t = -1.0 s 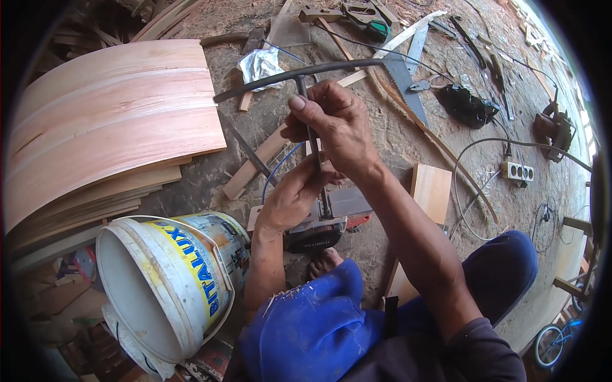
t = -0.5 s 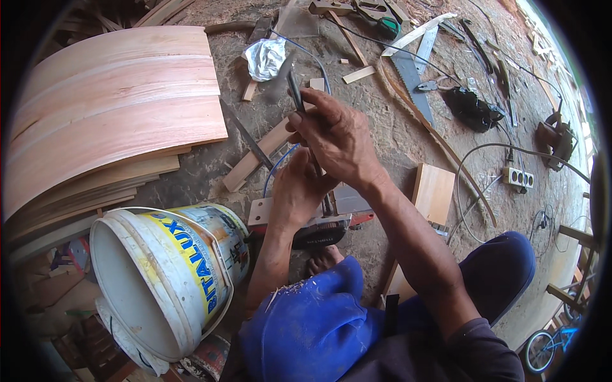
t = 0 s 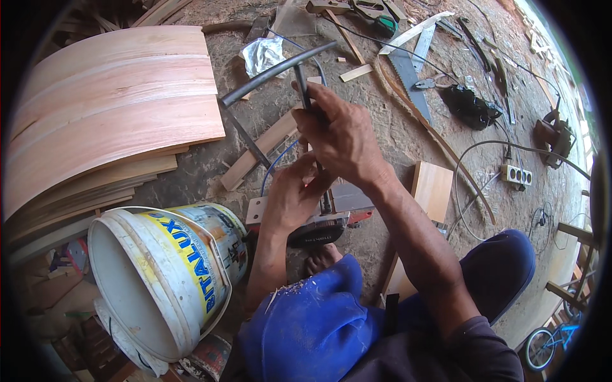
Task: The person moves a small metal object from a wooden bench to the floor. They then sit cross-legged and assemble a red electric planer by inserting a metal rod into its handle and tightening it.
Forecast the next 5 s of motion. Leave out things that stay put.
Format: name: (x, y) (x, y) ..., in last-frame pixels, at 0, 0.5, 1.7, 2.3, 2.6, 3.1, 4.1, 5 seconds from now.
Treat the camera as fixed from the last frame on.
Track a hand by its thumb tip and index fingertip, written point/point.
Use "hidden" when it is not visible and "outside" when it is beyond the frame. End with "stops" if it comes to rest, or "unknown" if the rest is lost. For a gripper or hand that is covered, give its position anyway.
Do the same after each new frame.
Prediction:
T-handle socket wrench: (309, 113) (307, 112) (296, 115) (300, 114) (303, 111) (321, 117) (406, 115) (381, 139)
left hand: (330, 170)/(326, 168) (328, 171)/(321, 171) (333, 178)/(322, 170) (333, 178)/(321, 167) (330, 183)/(320, 167) (328, 202)/(329, 190) (318, 177)/(321, 173) (313, 149)/(313, 135)
right hand: (296, 120)/(297, 87) (293, 123)/(298, 91) (281, 122)/(290, 99) (280, 125)/(288, 82) (282, 117)/(291, 89) (310, 80)/(294, 77) (415, 70)/(400, 70) (379, 114)/(380, 109)

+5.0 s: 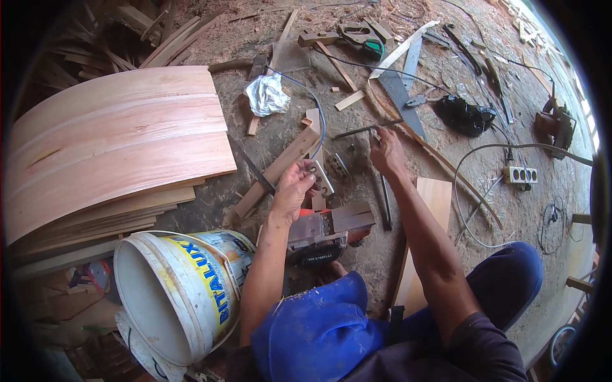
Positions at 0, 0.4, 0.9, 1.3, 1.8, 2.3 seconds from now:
metal planer blade clamp plate: (322, 179) (319, 172) (319, 173) (309, 179) (327, 175) (409, 197)
notched metal planer blade: (341, 167) hidden hidden hidden hidden (432, 192)
left hand: (315, 177)/(314, 164) (312, 169)/(314, 153) (307, 170)/(308, 153) (300, 177)/(300, 156) (321, 171)/(325, 158) (405, 192)/(407, 185)
right hand: (374, 137)/(375, 132) (321, 168)/(323, 167) (325, 168)/(325, 164) (345, 174)/(339, 162) (344, 170)/(345, 164) (441, 193)/(438, 190)

